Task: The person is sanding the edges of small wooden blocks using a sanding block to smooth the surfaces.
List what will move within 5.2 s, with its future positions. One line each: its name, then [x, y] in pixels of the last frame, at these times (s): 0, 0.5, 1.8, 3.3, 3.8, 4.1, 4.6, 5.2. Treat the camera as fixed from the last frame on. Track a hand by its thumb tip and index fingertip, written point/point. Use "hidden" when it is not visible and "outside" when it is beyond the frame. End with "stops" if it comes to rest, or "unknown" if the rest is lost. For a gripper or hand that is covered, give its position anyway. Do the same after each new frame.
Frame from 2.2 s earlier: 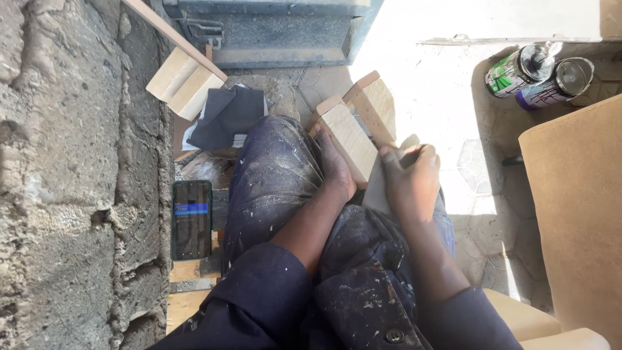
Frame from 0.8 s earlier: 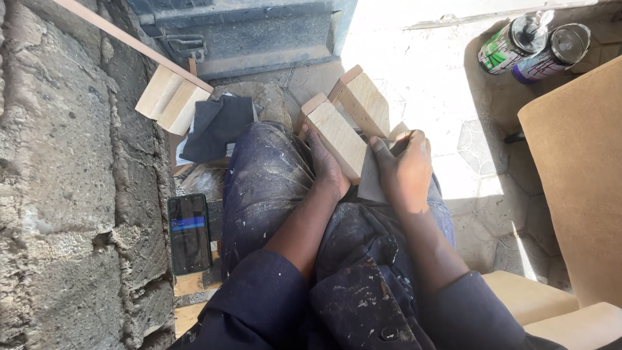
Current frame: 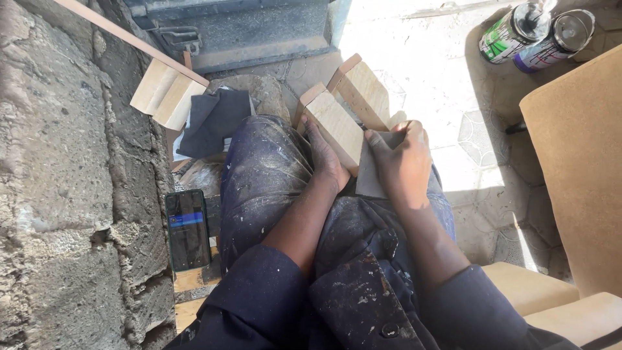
dark grey sanding pad: [379, 163] [374, 182] [374, 183] [373, 173] [372, 175] [369, 188] [378, 168] [369, 186]
right hand: [370, 131]/[394, 135] [360, 152]/[384, 154] [358, 153]/[384, 155] [354, 145]/[382, 147] [354, 143]/[381, 146] [352, 159]/[378, 160] [369, 134]/[394, 143] [354, 156]/[381, 159]

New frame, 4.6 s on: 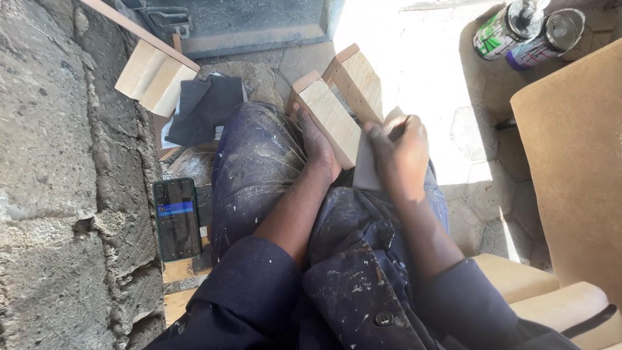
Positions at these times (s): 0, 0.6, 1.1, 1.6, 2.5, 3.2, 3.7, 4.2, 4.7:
wooden frame with two pale blocks: [330, 117] [332, 117] [331, 119] [329, 116] [336, 119] [337, 124] [319, 114] [342, 108] [326, 112]
dark grey sanding pad: [376, 157] [367, 176] [374, 151] [365, 150] [364, 146] [375, 161] [335, 112] [355, 136] [377, 162]
right hand: [367, 123]/[392, 132] [352, 145]/[379, 148] [364, 120]/[391, 121] [348, 137]/[382, 117] [372, 163]/[364, 122] [368, 169]/[369, 135] [321, 124]/[329, 91] [302, 114]/[314, 80] [374, 168]/[369, 145]

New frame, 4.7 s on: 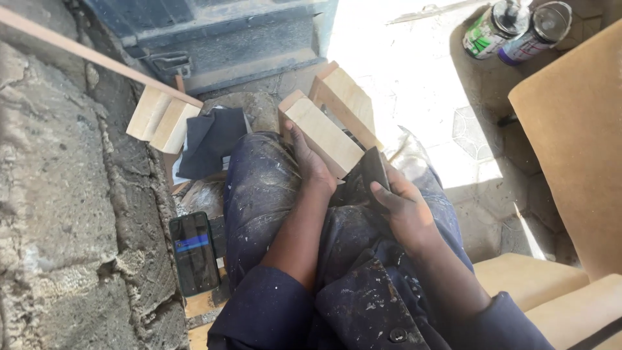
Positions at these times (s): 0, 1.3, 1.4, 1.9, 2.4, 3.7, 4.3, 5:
wooden frame with two pale blocks: [324, 133] [304, 123] [307, 124] [323, 136] [309, 135] stops
dark grey sanding pad: [376, 177] [366, 156] [367, 156] [377, 154] [369, 153] [354, 157] [357, 157] [359, 163]
left hand: [283, 124]/[301, 125] [315, 136]/[303, 113] [321, 136]/[310, 113] [343, 146]/[334, 144] [316, 133]/[321, 139] [334, 135]/[323, 140] stops
right hand: [373, 183]/[367, 161] [373, 159]/[368, 138] [375, 159]/[368, 138] [364, 154]/[370, 136] [366, 150]/[361, 135] [359, 145]/[360, 133] [366, 147]/[356, 141] [358, 182]/[364, 137]

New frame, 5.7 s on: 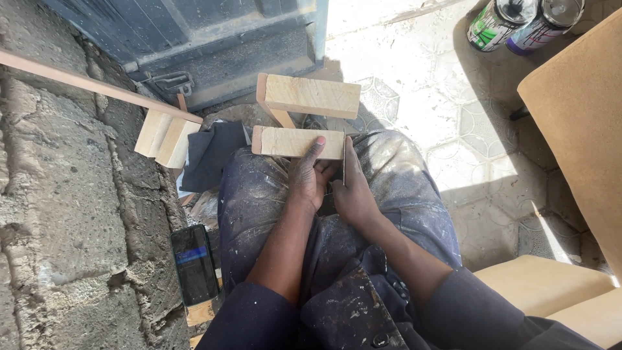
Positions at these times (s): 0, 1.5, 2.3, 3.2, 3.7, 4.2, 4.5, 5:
dark grey sanding pad: [345, 161] [340, 167] [345, 168] [359, 164] [345, 169] [348, 164] [350, 159] [348, 164]
right hand: [342, 187]/[350, 135] [351, 187]/[344, 148] [342, 194]/[337, 144] [349, 185]/[344, 153] [342, 195]/[349, 141] [352, 182]/[349, 133] [353, 181]/[347, 130] [345, 188]/[347, 132]

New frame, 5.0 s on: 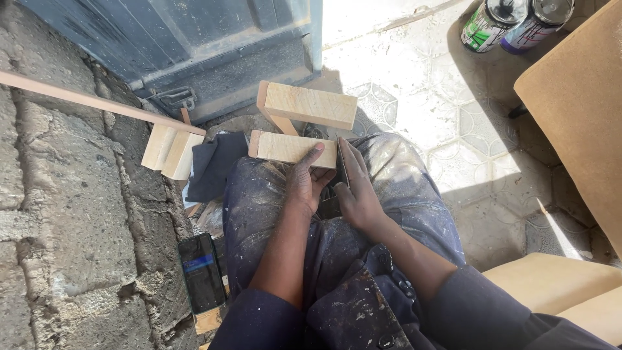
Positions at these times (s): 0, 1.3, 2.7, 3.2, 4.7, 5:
right hand: [340, 189]/[340, 134] [334, 195]/[347, 147] [338, 193]/[342, 145] stops

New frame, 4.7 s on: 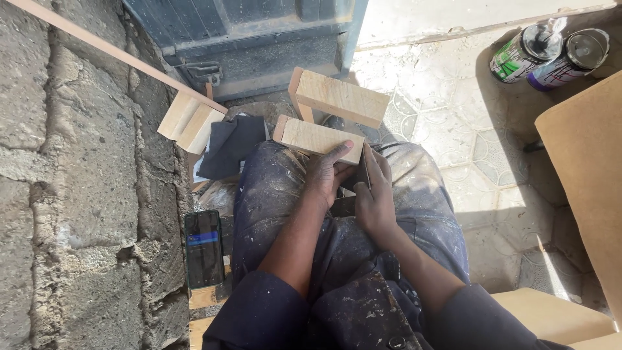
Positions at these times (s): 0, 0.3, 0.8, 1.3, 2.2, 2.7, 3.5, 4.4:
right hand: [358, 188]/[365, 141] [358, 187]/[365, 143] [359, 191]/[365, 146] [358, 189]/[367, 146] [359, 177]/[365, 138] [358, 184]/[368, 142] [365, 176]/[366, 138] [365, 177]/[368, 136]

